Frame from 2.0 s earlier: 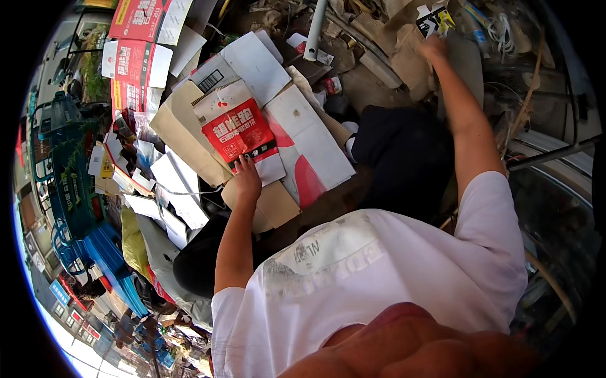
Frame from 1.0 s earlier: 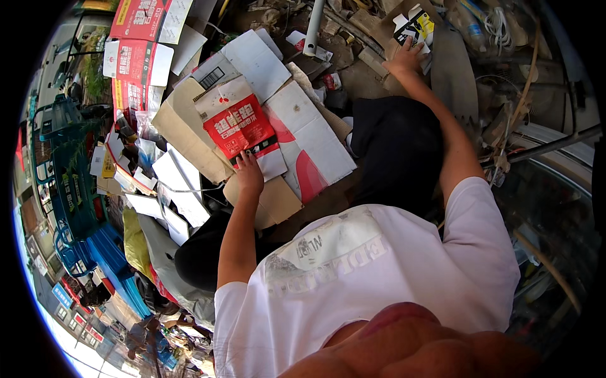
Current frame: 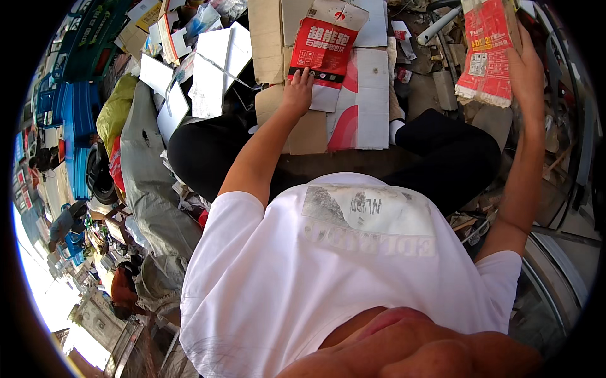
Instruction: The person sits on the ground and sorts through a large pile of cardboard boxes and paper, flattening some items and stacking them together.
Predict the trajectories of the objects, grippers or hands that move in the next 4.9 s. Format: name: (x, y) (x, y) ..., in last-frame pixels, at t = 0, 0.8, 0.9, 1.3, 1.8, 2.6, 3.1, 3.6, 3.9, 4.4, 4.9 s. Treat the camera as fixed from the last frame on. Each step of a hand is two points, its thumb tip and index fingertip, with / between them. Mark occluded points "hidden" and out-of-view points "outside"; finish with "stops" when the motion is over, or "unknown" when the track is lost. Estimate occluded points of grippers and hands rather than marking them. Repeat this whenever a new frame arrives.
small red and white cardboard panel: (324, 49) (320, 51) (309, 33) (271, 19) (308, 59) (296, 63) (300, 55) stops
worn brown cardboard scrap with red print: (487, 52) (347, 60) (350, 54) (326, 62) (362, 65) (353, 52) stops
small black and yellow flattened package: hidden (376, 29) (375, 29) (353, 42) (394, 53) (398, 57) (406, 71) (350, 33) (315, 57) (315, 54) (322, 61)
left hand: (306, 94)/(310, 75) (311, 48)/(306, 47) (296, 29)/(293, 26) (242, 17)/(241, 14) (287, 66)/(271, 59) (305, 82)/(304, 55) (307, 69)/(306, 46) (301, 72)/(298, 45) (297, 73)/(296, 43) (301, 77)/(302, 54) (300, 73)/(304, 54)
right hand: (509, 44)/(512, 20) (367, 79)/(372, 54) (370, 79)/(374, 54) (323, 78)/(334, 56) (376, 75)/(394, 63) (389, 73)/(395, 65) (411, 81)/(415, 76) (373, 43)/(362, 25) (331, 77)/(322, 60) (324, 81)/(315, 62) outside

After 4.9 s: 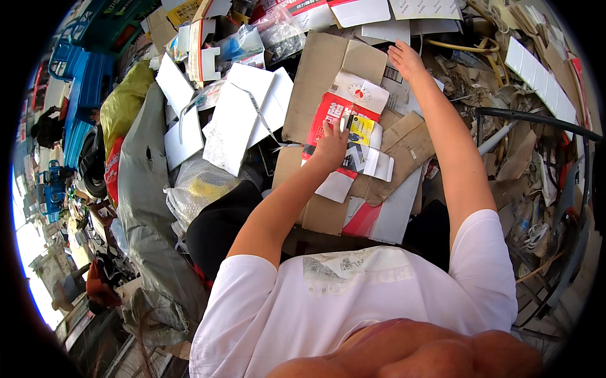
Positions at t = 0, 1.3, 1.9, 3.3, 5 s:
flattened red battery carton with yellow label: (374, 8) (403, 136) (379, 153) (366, 147) (348, 131)
left hand: (335, 149)/(344, 128) (337, 145)/(340, 128) (320, 138)/(324, 122) (343, 175)/(359, 152) (324, 174)/(339, 157)
right hand: (397, 38)/(393, 41) (461, 186)/(450, 176) (405, 197)/(414, 193) (380, 149)/(394, 121) (404, 117)/(396, 110)

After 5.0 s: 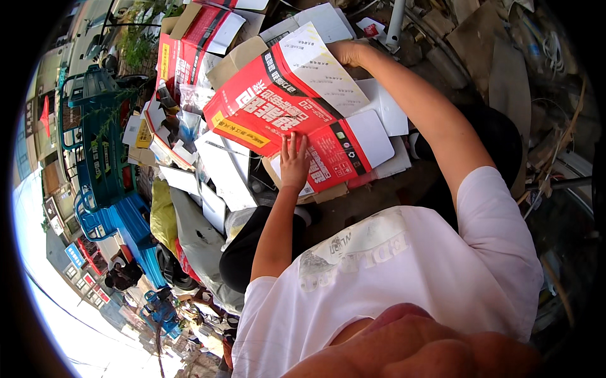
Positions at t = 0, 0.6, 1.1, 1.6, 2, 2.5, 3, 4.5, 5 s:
flattened red battery carton with yellow label: (294, 113) (290, 110) (298, 110) (306, 110) stops
flattened red battery carton with taped white flap: (194, 45) (194, 45) (194, 45) (194, 45) (194, 45) (194, 45) (179, 77) (311, 107) (311, 106)
left hand: (308, 158)/(305, 137) (309, 156)/(305, 138) (311, 155)/(306, 134) (311, 151)/(309, 129) (299, 139)/(299, 129) (223, 86)/(225, 89) (192, 81)/(196, 78) (273, 139)/(249, 132) (288, 149)/(279, 129)
right hand: (311, 67)/(308, 66) (319, 55)/(310, 67) (311, 73)/(300, 52) (329, 129)/(302, 97) (325, 132)/(296, 97) (327, 135)/(301, 98) (327, 136)/(301, 99) (368, 111)/(377, 87) (338, 149)/(325, 113)

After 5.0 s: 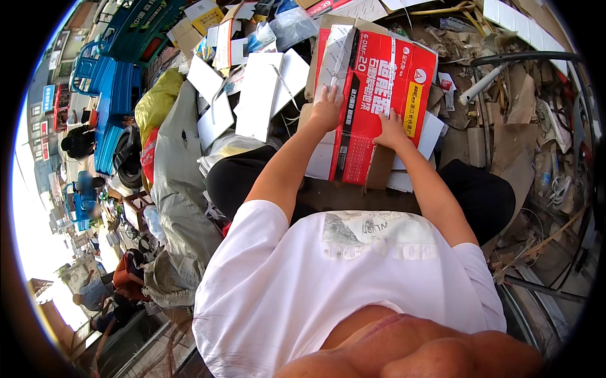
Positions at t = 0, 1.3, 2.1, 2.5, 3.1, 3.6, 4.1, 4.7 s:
flattened red battery carton with taped white flap: (374, 99) (392, 103) stops
stained white cardboard sheets: (268, 93) (276, 93) (177, 107) (147, 52) (343, 84) (353, 94) (358, 92) (351, 100)
left hand: (336, 114)/(342, 95) (301, 114)/(283, 88) (189, 93)/(189, 89) (139, 78)/(132, 71) (327, 85)/(328, 80) (332, 82)/(333, 64) (339, 100)/(333, 79) (341, 129)/(349, 94)
right hand: (373, 142)/(381, 111) (376, 151)/(372, 111) (375, 150)/(371, 109) (373, 150)/(370, 107) (382, 133)/(390, 113) (399, 102)/(394, 101) (373, 99)/(401, 82) (363, 127)/(381, 93)

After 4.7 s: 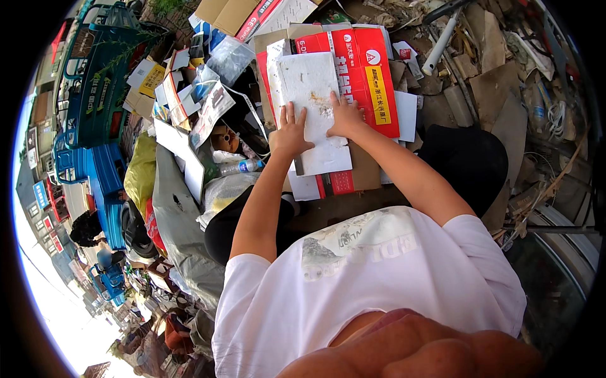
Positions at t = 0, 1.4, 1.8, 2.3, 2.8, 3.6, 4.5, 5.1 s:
stained white cardboard sheets: (311, 109) (330, 106) (330, 106) (330, 106) hidden hidden hidden hidden
flattened brown, red and white carton: (254, 15) (279, 15) (280, 16) (283, 17) (324, 109) (332, 115) (336, 109) (336, 109)
white plastic strap: hidden hidden hidden hidden (388, 58) (388, 58) (415, 99) (438, 168)
left hand: (310, 147)/(304, 109) (314, 135)/(309, 107) (318, 132)/(312, 101) (319, 135)/(312, 101) (318, 153)/(311, 133) (335, 204)/(330, 190) (332, 161)/(332, 129) (335, 157)/(335, 124)
right hand: (331, 135)/(336, 92) outside outside outside (379, 109)/(395, 87) (391, 105)/(396, 87) (411, 83)/(411, 90) (429, 201)/(418, 200)

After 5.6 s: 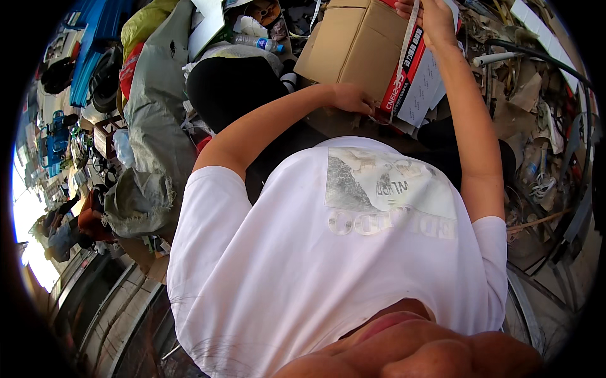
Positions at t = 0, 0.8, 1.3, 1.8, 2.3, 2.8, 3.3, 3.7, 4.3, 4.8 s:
white plastic strap: (410, 33) (315, 62) (302, 41) outside (161, 48) (182, 34) (184, 29) (204, 109) (204, 109) hidden
dirty printed paper flyer: outside outside outside outside outside outside outside (208, 13) (154, 53) (161, 52)
left hand: (364, 118)/(372, 112) (329, 77)/(333, 97) (319, 65)/(319, 93) unknown
right hand: outside (357, 71)/(369, 39) (348, 102)/(338, 61) (356, 100)/(344, 68) (370, 59)/(385, 26) unknown

